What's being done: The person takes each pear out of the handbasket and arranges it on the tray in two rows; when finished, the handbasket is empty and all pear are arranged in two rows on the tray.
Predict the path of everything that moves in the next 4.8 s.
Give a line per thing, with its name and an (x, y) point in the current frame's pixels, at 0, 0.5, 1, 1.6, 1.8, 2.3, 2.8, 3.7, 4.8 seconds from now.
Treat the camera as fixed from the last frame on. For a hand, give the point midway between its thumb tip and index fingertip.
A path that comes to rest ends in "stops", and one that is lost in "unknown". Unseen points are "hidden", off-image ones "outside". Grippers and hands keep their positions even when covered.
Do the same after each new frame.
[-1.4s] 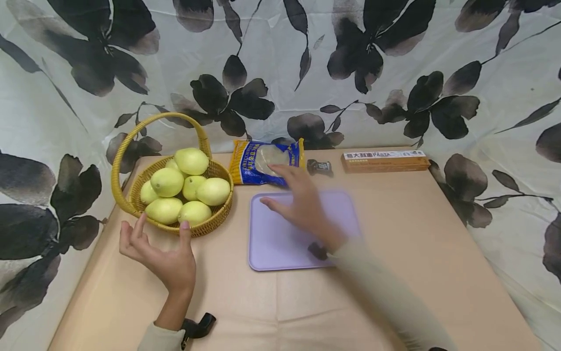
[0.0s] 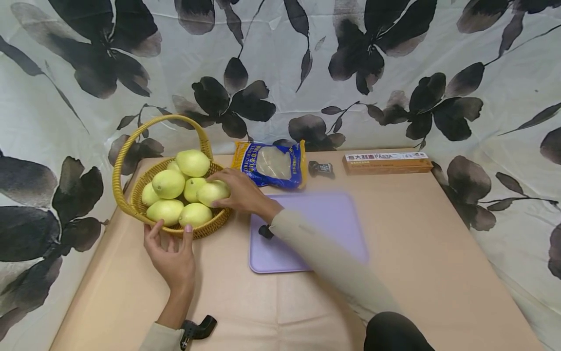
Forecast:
yellow-green pear: (213, 194) (213, 194) (214, 185) (245, 187) (256, 193) (266, 200) (266, 200) (268, 215) (268, 215)
right hand: (205, 193) (206, 193) (209, 185) (239, 186) (250, 191) (259, 198) (260, 197) (247, 190) (200, 205)

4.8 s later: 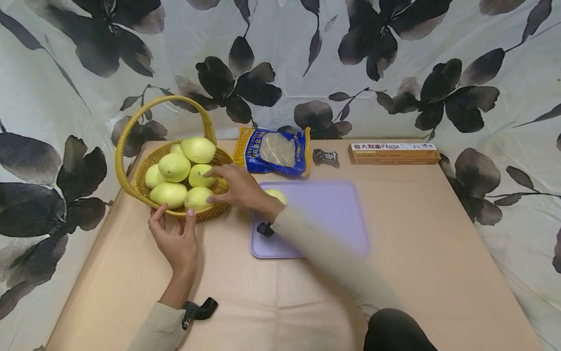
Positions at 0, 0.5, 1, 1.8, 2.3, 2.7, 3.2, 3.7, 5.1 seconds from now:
yellow-green pear: (275, 200) (275, 200) (267, 218) (264, 191) stops
yellow-green pear: (198, 150) (198, 150) (198, 150) (198, 150) (198, 150) (198, 150) (198, 150) (199, 149) (228, 156)
right hand: (203, 189) (242, 191) (264, 211) (259, 185) (263, 183) (249, 173) (211, 154) (194, 146) (223, 154)

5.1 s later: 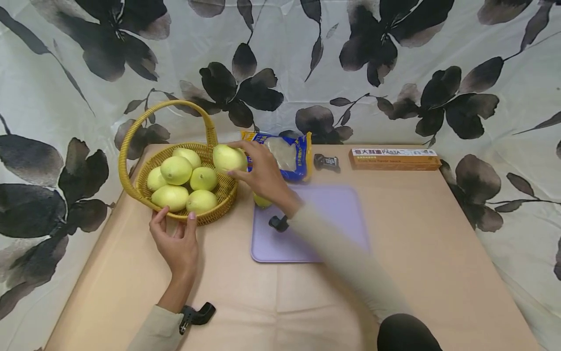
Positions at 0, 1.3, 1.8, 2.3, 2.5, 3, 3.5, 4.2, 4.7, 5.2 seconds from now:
yellow-green pear: (230, 160) (293, 188) stops
yellow-green pear: (204, 179) (204, 179) (204, 179) (204, 179) (204, 179) (203, 178) (204, 177) (220, 171) (245, 168) (292, 168)
right hand: (225, 157) (289, 184) (285, 177) (233, 170) (213, 169) (193, 172) (194, 174) (212, 168) (240, 167) (288, 167)

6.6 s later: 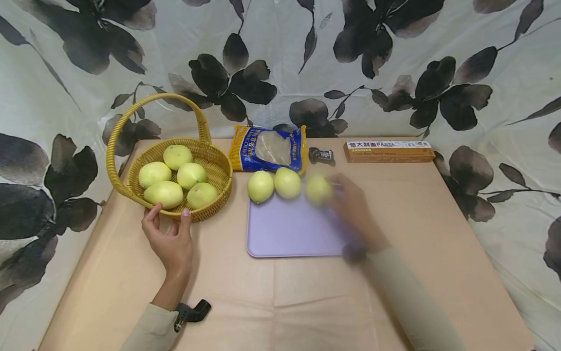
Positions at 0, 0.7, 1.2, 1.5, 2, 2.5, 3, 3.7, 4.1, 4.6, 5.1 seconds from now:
yellow-green pear: (202, 196) (202, 196) (202, 196) (202, 196) (201, 195) (199, 193) (211, 178) (289, 168) (334, 172) (344, 183) (344, 187)
right hand: (324, 189) (320, 183) (265, 172) (226, 177) (191, 191) (188, 191) (203, 175) (288, 165) (335, 168) (343, 180) (350, 187)

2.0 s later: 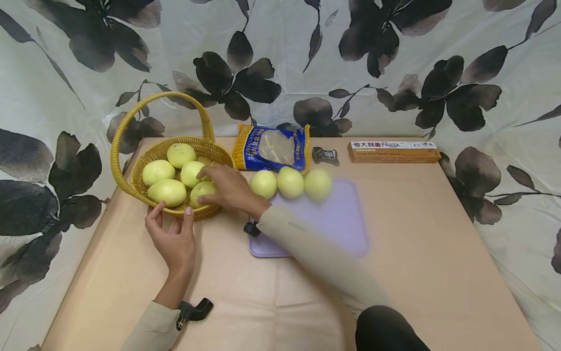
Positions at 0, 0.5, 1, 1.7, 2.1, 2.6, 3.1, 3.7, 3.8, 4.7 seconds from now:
yellow-green pear: (204, 194) (202, 192) (214, 177) (293, 168) (338, 173) (347, 183) stops
right hand: (194, 190) (191, 189) (206, 173) (291, 165) (339, 168) (346, 180) (353, 188) (341, 180) (331, 175) (208, 167)

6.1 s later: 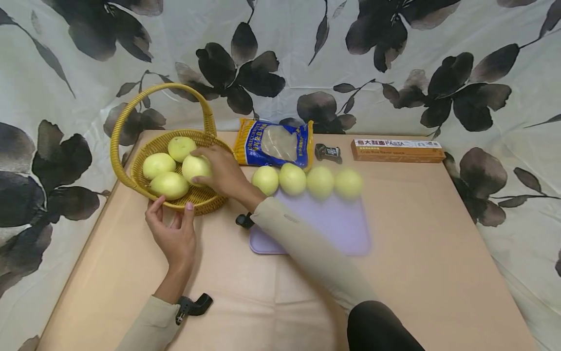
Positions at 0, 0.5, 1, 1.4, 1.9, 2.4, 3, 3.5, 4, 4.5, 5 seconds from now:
yellow-green pear: (197, 170) (220, 173) (253, 201) (263, 212) stops
yellow-green pear: (169, 185) (169, 185) (169, 185) (169, 185) (169, 185) (169, 185) (169, 185) (168, 185) (167, 184) (175, 174) (208, 171)
right hand: (188, 166) (213, 172) (248, 201) (257, 211) (256, 210) (225, 192) (177, 180) (159, 176) (159, 181) (167, 170) (201, 169)

